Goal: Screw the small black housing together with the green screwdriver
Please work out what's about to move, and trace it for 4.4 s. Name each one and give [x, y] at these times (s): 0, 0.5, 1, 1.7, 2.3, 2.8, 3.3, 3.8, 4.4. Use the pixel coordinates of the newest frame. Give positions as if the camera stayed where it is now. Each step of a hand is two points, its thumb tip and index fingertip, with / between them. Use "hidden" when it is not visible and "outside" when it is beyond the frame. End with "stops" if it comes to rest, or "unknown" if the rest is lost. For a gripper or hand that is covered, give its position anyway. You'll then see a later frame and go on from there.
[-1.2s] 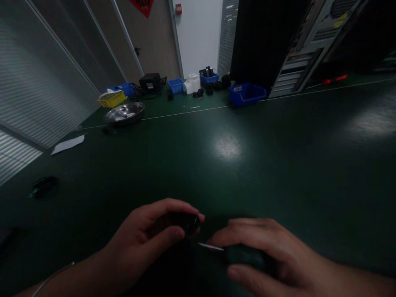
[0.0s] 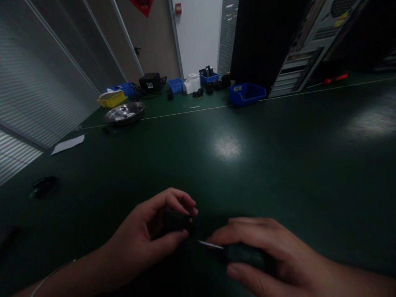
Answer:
small black housing: [178, 221] [180, 224] [180, 234] [186, 225] [184, 231] [189, 237] [189, 240] [188, 236] [191, 243]
left hand: [186, 232]/[187, 222] [193, 242]/[195, 226] [191, 245]/[209, 223] [178, 234]/[195, 218] [184, 240]/[201, 228] [186, 251]/[198, 241] [190, 256]/[199, 245] [186, 248]/[201, 233] [193, 258]/[202, 248]
right hand: [230, 273]/[208, 256] [230, 269]/[203, 247] [233, 272]/[209, 252] [229, 265]/[204, 244] [210, 257]/[198, 240] [205, 264]/[194, 243] [230, 270]/[209, 257] [230, 269]/[211, 257] [228, 272]/[207, 257]

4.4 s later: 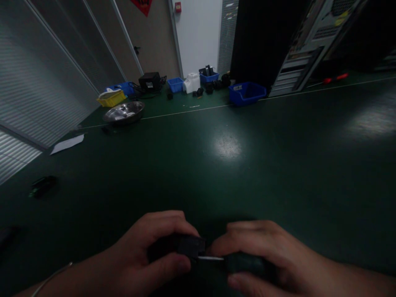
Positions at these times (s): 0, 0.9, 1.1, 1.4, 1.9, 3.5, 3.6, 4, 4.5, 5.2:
small black housing: [190, 247] [178, 216] [182, 213] [186, 222] [186, 232] [190, 246] [189, 241] [185, 242] stops
left hand: [192, 262]/[201, 251] [185, 227]/[189, 208] [184, 226]/[195, 224] [187, 234]/[199, 220] [180, 246]/[197, 228] [192, 261]/[206, 247] [189, 252]/[203, 239] [190, 257]/[200, 237] [190, 263]/[199, 241] [189, 270]/[199, 243]
right hand: [228, 276]/[206, 261] [228, 275]/[206, 261] [231, 277]/[211, 262] [209, 268]/[197, 246] [227, 274]/[202, 252] unknown

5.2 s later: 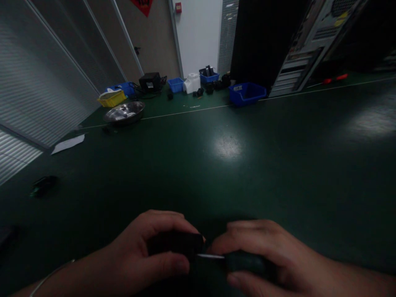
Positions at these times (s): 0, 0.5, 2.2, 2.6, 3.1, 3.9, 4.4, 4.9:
small black housing: [187, 243] [188, 245] [187, 241] [181, 238] [184, 243] [184, 226] [187, 239] [187, 244]
left hand: [190, 269]/[200, 243] [194, 273]/[205, 253] [190, 264]/[201, 241] [183, 254]/[189, 242] [187, 261]/[184, 249] [186, 236]/[200, 234] [188, 254]/[198, 240] [190, 261]/[199, 245]
right hand: [234, 282]/[211, 271] [231, 279]/[210, 265] [229, 277]/[207, 265] [229, 278]/[207, 265] [232, 280]/[209, 268] [200, 265]/[188, 238] [228, 271]/[205, 246] [227, 279]/[207, 258]

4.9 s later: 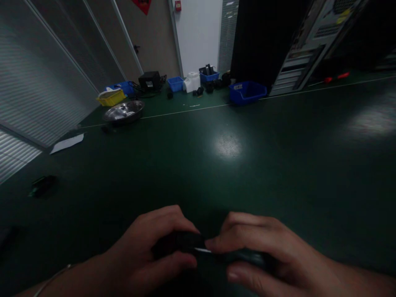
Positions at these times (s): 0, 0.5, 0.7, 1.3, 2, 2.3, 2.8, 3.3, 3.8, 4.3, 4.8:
green screwdriver: [240, 257] [241, 254] [241, 258] [241, 256] [241, 256] [241, 254] [242, 256] [242, 257] [241, 256] [242, 258] [249, 267]
small black housing: [187, 243] [187, 229] [191, 239] [188, 233] [189, 234] [185, 233] [187, 237] [190, 239] [182, 231] [176, 228] [176, 233]
left hand: [191, 260]/[200, 244] [191, 240]/[196, 230] [195, 256]/[202, 236] [189, 245]/[195, 232] [190, 246]/[196, 235] [184, 243]/[193, 234] [191, 250]/[196, 240] [194, 260]/[198, 243] [191, 243]/[182, 233] [187, 238]/[174, 234] [199, 258]/[175, 249]
right hand: [229, 278]/[208, 256] [229, 273]/[212, 260] [229, 279]/[214, 268] [226, 271]/[210, 260] [228, 271]/[213, 262] [227, 272]/[212, 262] [231, 274]/[213, 265] [228, 275]/[212, 267] [226, 269]/[209, 259] [229, 276]/[212, 264] [232, 277]/[214, 269]

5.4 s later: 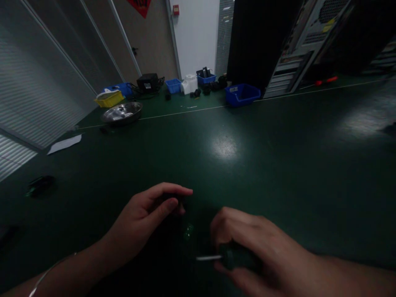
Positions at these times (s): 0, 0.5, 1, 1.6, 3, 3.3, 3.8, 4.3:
green screwdriver: [236, 257] [222, 296] [229, 285] [240, 231] [230, 242] [232, 241] [225, 243] [225, 246]
small black housing: [173, 200] [181, 194] [183, 214] [188, 213] [192, 238] [195, 245] [197, 247] [198, 251]
small green circuit board: [188, 233] hidden hidden [217, 233] [204, 244] hidden hidden hidden
left hand: [180, 198]/[190, 193] [175, 185]/[188, 182] [178, 198]/[186, 204] [185, 215]/[189, 203] [204, 259]/[202, 243] [206, 263]/[206, 246] [200, 257]/[195, 245] [202, 264]/[201, 254]
right hand: [233, 268]/[214, 267] [209, 282]/[192, 268] [233, 284]/[200, 279] [226, 240]/[214, 244] [213, 246]/[213, 263] [213, 248]/[217, 261] [206, 254]/[200, 252] [217, 262]/[210, 261]

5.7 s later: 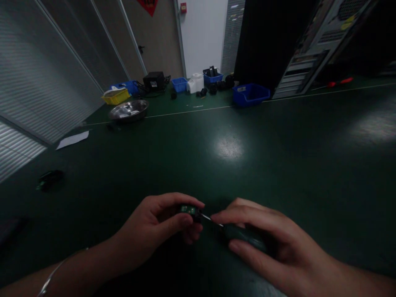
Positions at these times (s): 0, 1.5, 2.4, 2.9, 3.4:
small black housing: [191, 214] [193, 220] [194, 224] [194, 223] [195, 227]
small green circuit board: [189, 210] [193, 220] [193, 224] [193, 224] [194, 228]
left hand: [196, 217]/[204, 208] [194, 216]/[209, 216] [191, 218]/[204, 217] [193, 221]/[205, 216] [194, 224]/[204, 219]
right hand: [235, 246]/[214, 222] [235, 247]/[212, 227] [237, 252]/[215, 231] stops

